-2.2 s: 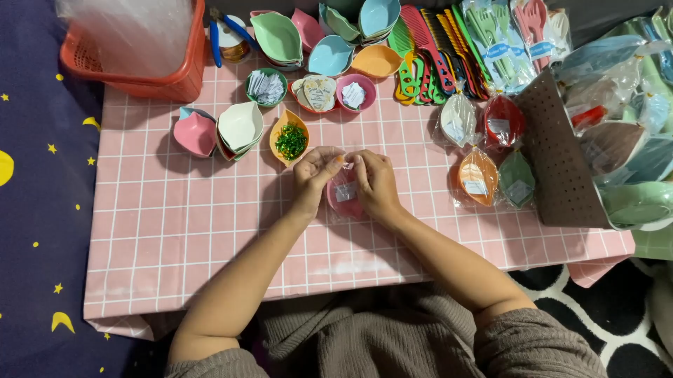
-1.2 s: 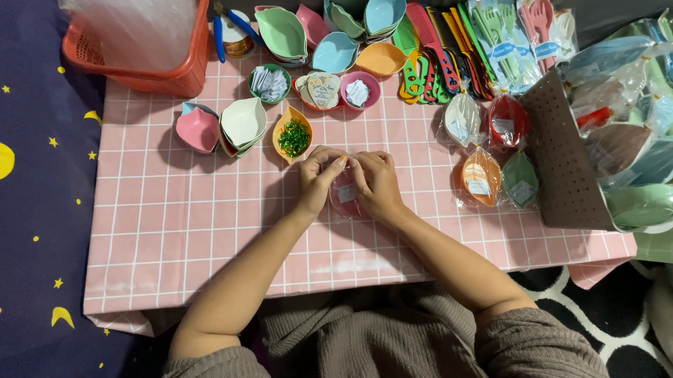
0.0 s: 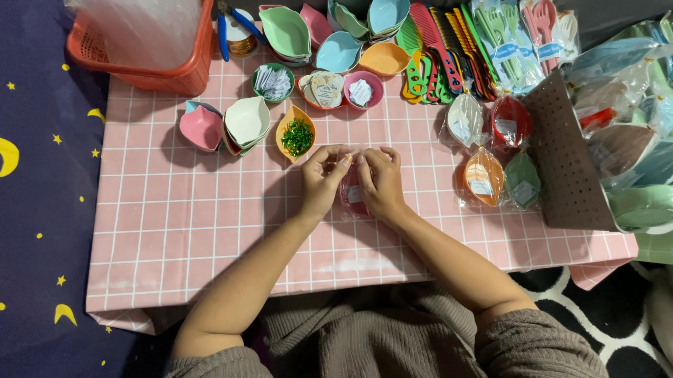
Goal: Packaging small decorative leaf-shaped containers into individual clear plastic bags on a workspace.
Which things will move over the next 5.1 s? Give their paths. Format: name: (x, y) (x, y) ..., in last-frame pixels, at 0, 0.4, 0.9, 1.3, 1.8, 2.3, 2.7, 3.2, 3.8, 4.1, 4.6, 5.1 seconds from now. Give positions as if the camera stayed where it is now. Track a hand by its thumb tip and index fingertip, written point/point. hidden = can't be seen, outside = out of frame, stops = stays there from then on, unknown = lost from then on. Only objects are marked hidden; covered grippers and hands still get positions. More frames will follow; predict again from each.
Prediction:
pink leaf-shaped dish in clear bag: (353, 194) (353, 195) (354, 192) (352, 189) (356, 191) (362, 175) (363, 167) (369, 170) (374, 173) (381, 174) (373, 193) (375, 197)
left hand: (352, 157)/(354, 149) (353, 158)/(351, 155) (352, 159)/(354, 152) (350, 153)/(347, 145) (354, 156)/(354, 153) (353, 156)/(353, 152) (347, 151)/(349, 150) (350, 154)/(345, 143) (351, 154)/(350, 150) (355, 155)/(348, 140) (365, 168)/(369, 177) (365, 172)/(377, 177)
right hand: (359, 157)/(353, 166) (357, 157)/(353, 166) (357, 158)/(353, 159) (357, 155)/(349, 156) (358, 156)/(353, 157) (360, 156)/(355, 149) (347, 163)/(346, 144) (352, 160)/(350, 147) (354, 161)/(345, 157) (359, 159)/(352, 153) (356, 165)/(356, 158) (368, 164)/(365, 144)

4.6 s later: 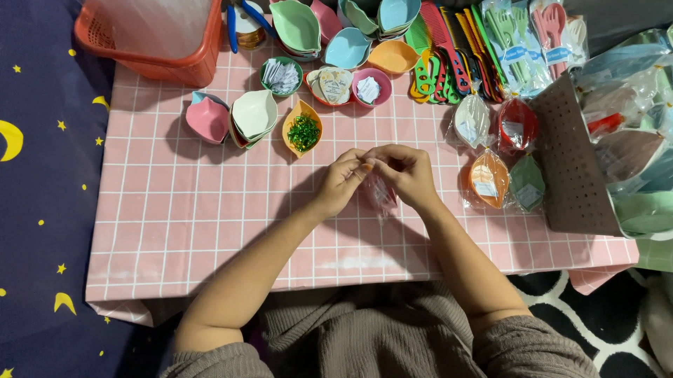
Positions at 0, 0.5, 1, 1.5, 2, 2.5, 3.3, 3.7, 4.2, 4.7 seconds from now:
pink leaf-shaped dish in clear bag: (380, 190) (381, 194) (379, 199) (365, 196) (356, 170) (358, 170) (358, 214) (353, 212) (322, 233) (311, 227)
left hand: (372, 165)/(376, 175) (372, 169)/(384, 175) (367, 176)/(374, 175) (365, 166)/(369, 161) (337, 136)/(339, 134) (341, 137)/(344, 136) (375, 179)/(380, 179) (373, 183)/(376, 179) (360, 218)/(364, 215) (347, 211)/(350, 209)
right hand: (364, 161)/(364, 154) (377, 161)/(374, 141) (367, 175)/(369, 167) (361, 167)/(368, 157) (373, 175)/(372, 158) (385, 164)/(384, 157) (367, 176)/(368, 172) (365, 172)/(362, 172) (325, 134)/(321, 128) (292, 122)/(290, 114)

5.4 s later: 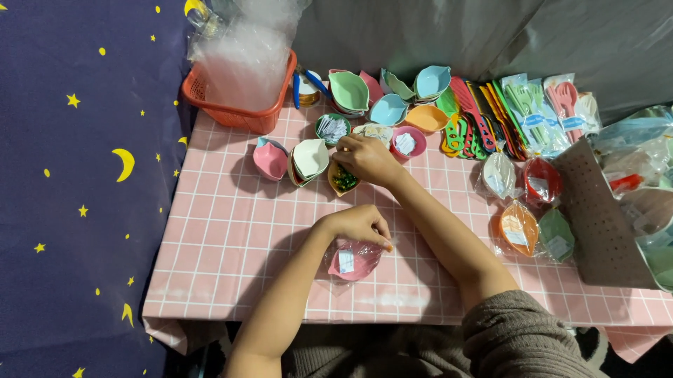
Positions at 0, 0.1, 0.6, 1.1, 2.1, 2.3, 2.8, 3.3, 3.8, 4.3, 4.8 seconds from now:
pink leaf-shaped dish in clear bag: (353, 259) (353, 260) (354, 259) (364, 251) (389, 226) (391, 226) (389, 224) (396, 223) stops
small shiny twist tie: hidden hidden hidden (360, 149) (400, 195) (399, 196) (395, 198) (403, 193) hidden hidden hidden
left hand: (387, 247)/(392, 246) (387, 246)/(393, 245) (388, 247)/(391, 246) (395, 233)/(399, 229) (399, 194)/(391, 188) (400, 194)/(392, 189) (399, 192)/(388, 192) (400, 193)/(400, 189) (403, 192)/(400, 186) (402, 199)/(397, 193) (409, 196)/(405, 196)
right hand: (338, 160)/(339, 159) (340, 161)/(339, 159) (346, 161)/(347, 158) (359, 153)/(359, 147) (400, 193)/(401, 189) (398, 193)/(398, 191) (394, 200)/(396, 190) (402, 192)/(403, 184) (399, 201)/(403, 188) (400, 204)/(401, 198) (401, 198)/(403, 195)

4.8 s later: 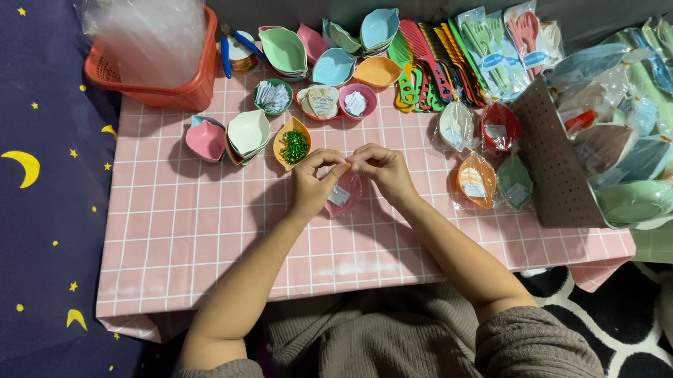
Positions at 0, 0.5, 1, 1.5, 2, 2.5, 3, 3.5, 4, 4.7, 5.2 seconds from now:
pink leaf-shaped dish in clear bag: (342, 193) (342, 195) (342, 196) (349, 206) (354, 213) (354, 213) (353, 196) (351, 194) (352, 198) (357, 205) (356, 193)
left hand: (350, 163)/(346, 163) (343, 158)/(341, 162) (344, 162)/(342, 164) (344, 172)/(340, 163) (348, 183)/(349, 170) (346, 184)/(347, 168) (353, 166)/(357, 161) (355, 165)/(357, 157) (351, 167)/(352, 163) (352, 174)/(351, 175) (343, 162)/(342, 157)
right hand: (345, 166)/(347, 162) (344, 170)/(347, 163) (346, 172)/(349, 169) (345, 180)/(347, 180) (343, 188)/(345, 191) (340, 186)/(340, 190) (352, 163)/(355, 144) (352, 155)/(351, 147) (347, 159)/(348, 148) (352, 159)/(352, 160) (349, 161)/(348, 148)

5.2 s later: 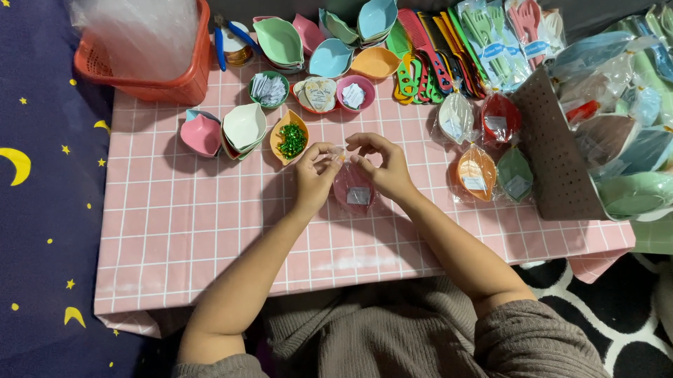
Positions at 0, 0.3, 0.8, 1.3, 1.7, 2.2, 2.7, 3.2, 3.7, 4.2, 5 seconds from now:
pink leaf-shaped dish in clear bag: (354, 188) (352, 188) (356, 191) (355, 190) (355, 190) (357, 195) (355, 187) (367, 179) (461, 98) (462, 106) (464, 119)
left hand: (342, 157)/(340, 151) (337, 151)/(338, 150) (337, 152)/(337, 154) (333, 150)/(339, 151) (341, 152)/(334, 140) (343, 158)/(340, 159) (344, 155)/(340, 154) (350, 157)/(340, 147) (358, 177)/(358, 162) (358, 180)/(358, 166) (347, 178)/(348, 157)
right hand: (347, 156)/(346, 142) (347, 159)/(343, 154) (340, 165)/(340, 162) (339, 162)/(339, 162) (340, 160)/(339, 161) (335, 170)/(337, 168) (337, 165)/(338, 156) (366, 193)/(360, 150) (444, 107)/(466, 74) (415, 126)/(447, 82) (365, 169)/(375, 135)

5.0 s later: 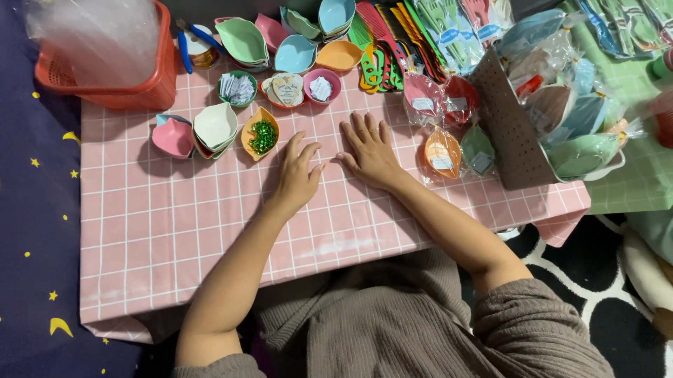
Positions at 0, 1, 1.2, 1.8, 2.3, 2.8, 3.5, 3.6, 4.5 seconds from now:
empty clear plastic bag: hidden hidden hidden (249, 89) (349, 181) (351, 192) (355, 196) (350, 195) (343, 206)
left hand: (320, 166)/(319, 146) (97, 53)/(77, 64) (76, 67)/(72, 64) (227, 106)/(224, 103) (330, 163)/(328, 157) (324, 167)/(325, 157) (332, 174)/(330, 177) (329, 172)/(326, 179) (168, 125)/(164, 140)
right hand: (337, 155)/(343, 122) (338, 163)/(342, 131) (338, 164)/(341, 132) (342, 157)/(339, 136) (348, 144)/(347, 138) (344, 152)/(343, 145) (345, 153)/(352, 161) (343, 156)/(350, 168) (344, 158)/(347, 167)

